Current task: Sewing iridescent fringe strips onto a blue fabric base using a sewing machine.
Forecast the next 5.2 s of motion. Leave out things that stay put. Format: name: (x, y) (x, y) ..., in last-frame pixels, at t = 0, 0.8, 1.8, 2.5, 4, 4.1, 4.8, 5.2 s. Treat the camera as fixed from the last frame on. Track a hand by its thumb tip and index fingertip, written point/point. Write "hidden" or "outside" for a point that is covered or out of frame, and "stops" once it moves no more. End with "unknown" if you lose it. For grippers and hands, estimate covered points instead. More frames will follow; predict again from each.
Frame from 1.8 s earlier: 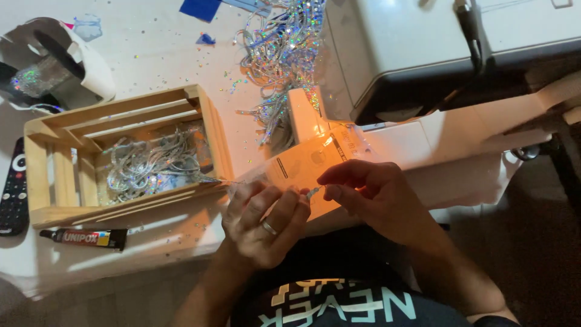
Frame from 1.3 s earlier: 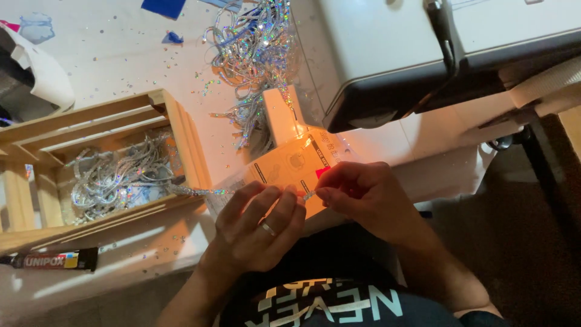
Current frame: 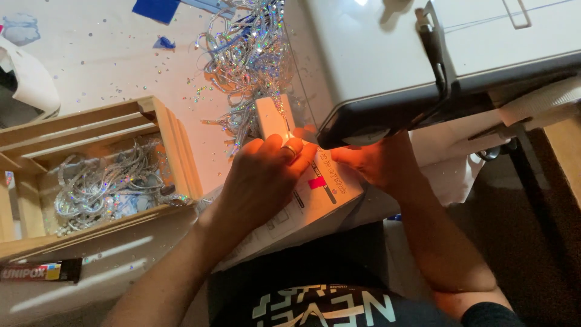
flat printed plastic packet with pink sticker: (286, 198) (286, 198) (286, 198) (286, 198) (286, 198) (286, 198) (268, 195) (276, 186)
iridescent silver sequin strip: hidden hidden (282, 172) (287, 160) (199, 226) (199, 226) (199, 226) (248, 171)
left hand: (290, 161)/(303, 148) (301, 161)/(301, 158) (349, 216)/(342, 173) (274, 247)/(278, 191) (161, 213)/(102, 213) (156, 229)/(98, 221) (224, 262)/(196, 252) (248, 177)/(240, 179)
right hand: (354, 137)/(353, 150) (355, 151)/(355, 152) (370, 151)/(339, 144) (347, 154)/(343, 149) (362, 183)/(363, 176) (355, 176)/(356, 171) unknown

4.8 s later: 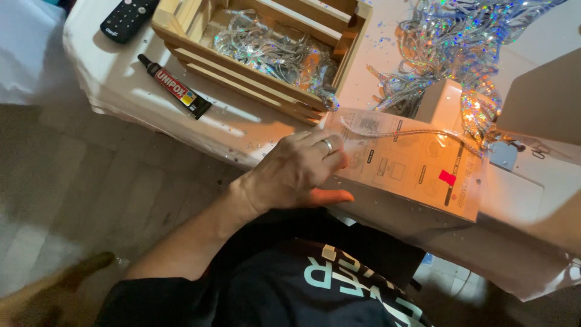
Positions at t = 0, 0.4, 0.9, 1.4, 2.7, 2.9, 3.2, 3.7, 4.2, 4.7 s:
UNIPOX glue tube: (178, 89) (178, 89) (178, 89) (178, 89) (178, 89) (178, 89) (178, 89) (178, 89) (178, 89) (403, 246)
iridescent silver sequin strip: (409, 133) (441, 128) (456, 138) (349, 143) (291, 133) stops
left hand: (359, 186)/(338, 162) (415, 135)/(411, 132) (429, 135)/(432, 129) (338, 147)/(334, 149) (219, 107)/(216, 105) (210, 101)/(209, 100) (180, 98)/(182, 94) (144, 94)/(145, 73) (161, 112)/(177, 91) (434, 268)/(441, 242)

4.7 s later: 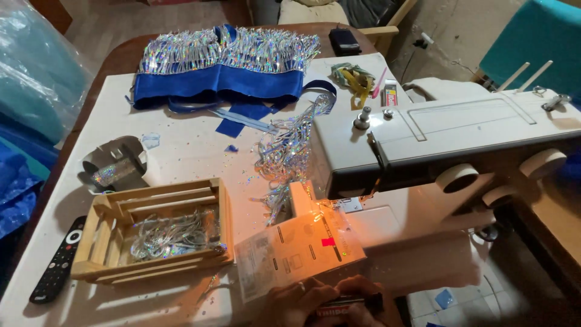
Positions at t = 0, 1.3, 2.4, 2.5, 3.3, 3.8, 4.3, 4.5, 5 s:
UNIPOX glue tube: (343, 311) (363, 295) (379, 287) (380, 287) (376, 207) (368, 207) (370, 208) (366, 207) (372, 217)
left hand: (338, 316)/(335, 292) (332, 309)/(320, 296) (331, 281)/(320, 296) (338, 287)/(331, 286) (363, 305)/(344, 300) (349, 308)/(333, 305) (351, 311)/(336, 306) stops
right hand: (354, 307)/(345, 287) (370, 272)/(365, 274) (395, 280)/(377, 271) (395, 277)/(379, 269) (387, 207)/(386, 202) (375, 205)/(376, 200) (378, 208)/(380, 202) (370, 204)/(372, 203) (377, 215)/(377, 207)

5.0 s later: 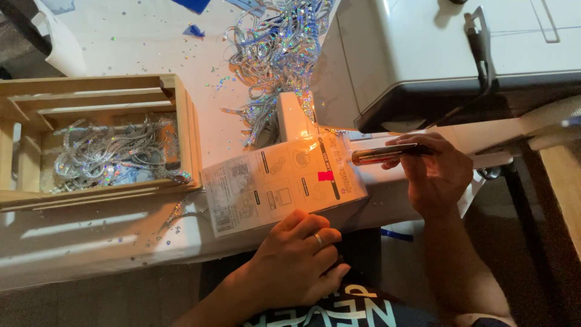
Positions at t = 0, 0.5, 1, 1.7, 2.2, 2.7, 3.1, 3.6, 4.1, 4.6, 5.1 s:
UNIPOX glue tube: (390, 153) (388, 156) (389, 165) (400, 183) (398, 185) (403, 200) (412, 207) (377, 233) (360, 264) (306, 288) (98, 225)
small black glue cap: hidden hidden hidden hidden hidden hidden (326, 233) (324, 237) (321, 259) (170, 256) (42, 254)
left hand: (351, 268)/(330, 259) (352, 267)/(331, 259) (352, 268)/(330, 260) (352, 269)/(321, 265) (354, 269)/(322, 266) (352, 268)/(320, 265) (319, 233)/(320, 254) (317, 229)/(315, 259) (320, 268)/(310, 253) (249, 286)/(249, 296) (18, 252)/(30, 267)
right hand: (402, 152)/(401, 141) (400, 158)/(403, 145) (403, 167)/(403, 155) (411, 185)/(412, 172) (409, 188)/(409, 176) (421, 196)/(417, 186) (438, 215)/(430, 201) (396, 241)/(406, 234) (362, 252)/(345, 276) (312, 278)/(304, 281) (280, 291)/(269, 293)

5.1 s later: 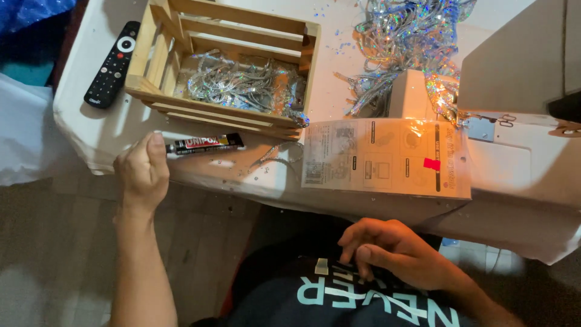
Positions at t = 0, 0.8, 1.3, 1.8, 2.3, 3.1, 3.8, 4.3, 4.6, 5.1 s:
small black glue cap: (167, 149) (177, 134) stops
iridescent silver sequin strip: (274, 153) (294, 152) (308, 175) (415, 185) hidden hidden hidden hidden hidden hidden
left hand: (155, 140)/(156, 157) (287, 167)/(282, 172) (349, 199)/(336, 206) (434, 183)/(419, 182) (434, 140)/(433, 134) (425, 138)/(431, 140) (435, 142)/(438, 141) (431, 138)/(432, 141) stops
right hand: (360, 250)/(344, 249) (376, 247)/(369, 250) (357, 224)/(365, 204) (431, 193)/(435, 188) (477, 140)/(481, 142) (460, 144)/(472, 136) (472, 158)/(474, 149) (470, 161)/(473, 154) (476, 150)/(476, 142) (473, 145)/(479, 146)

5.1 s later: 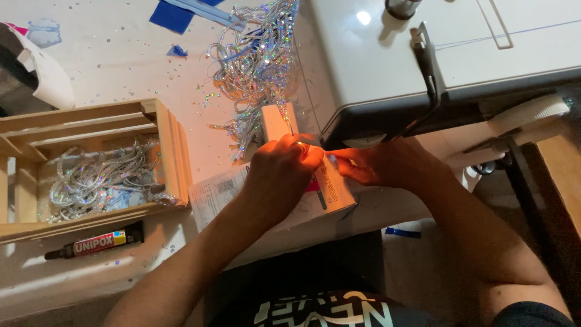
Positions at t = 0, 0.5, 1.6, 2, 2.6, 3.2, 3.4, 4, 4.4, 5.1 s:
iridescent silver sequin strip: hidden hidden hidden hidden (293, 155) (262, 196) stops
left hand: (304, 159)/(306, 162) (304, 158)/(305, 165) (307, 163)/(307, 165) (304, 161)/(306, 161) (271, 186)/(279, 185) (208, 264)/(180, 279) (118, 250)/(101, 290) (159, 207)/(160, 188) (158, 208)/(154, 194) (159, 207)/(152, 198)
right hand: (336, 156)/(342, 155) (344, 149)/(364, 158) (335, 162)/(347, 161) (335, 166)/(344, 161) (352, 167)/(348, 166) (405, 142)/(408, 147) (410, 143)/(403, 147) (426, 134)/(420, 144) (412, 141)/(411, 149) (427, 154)/(428, 154)

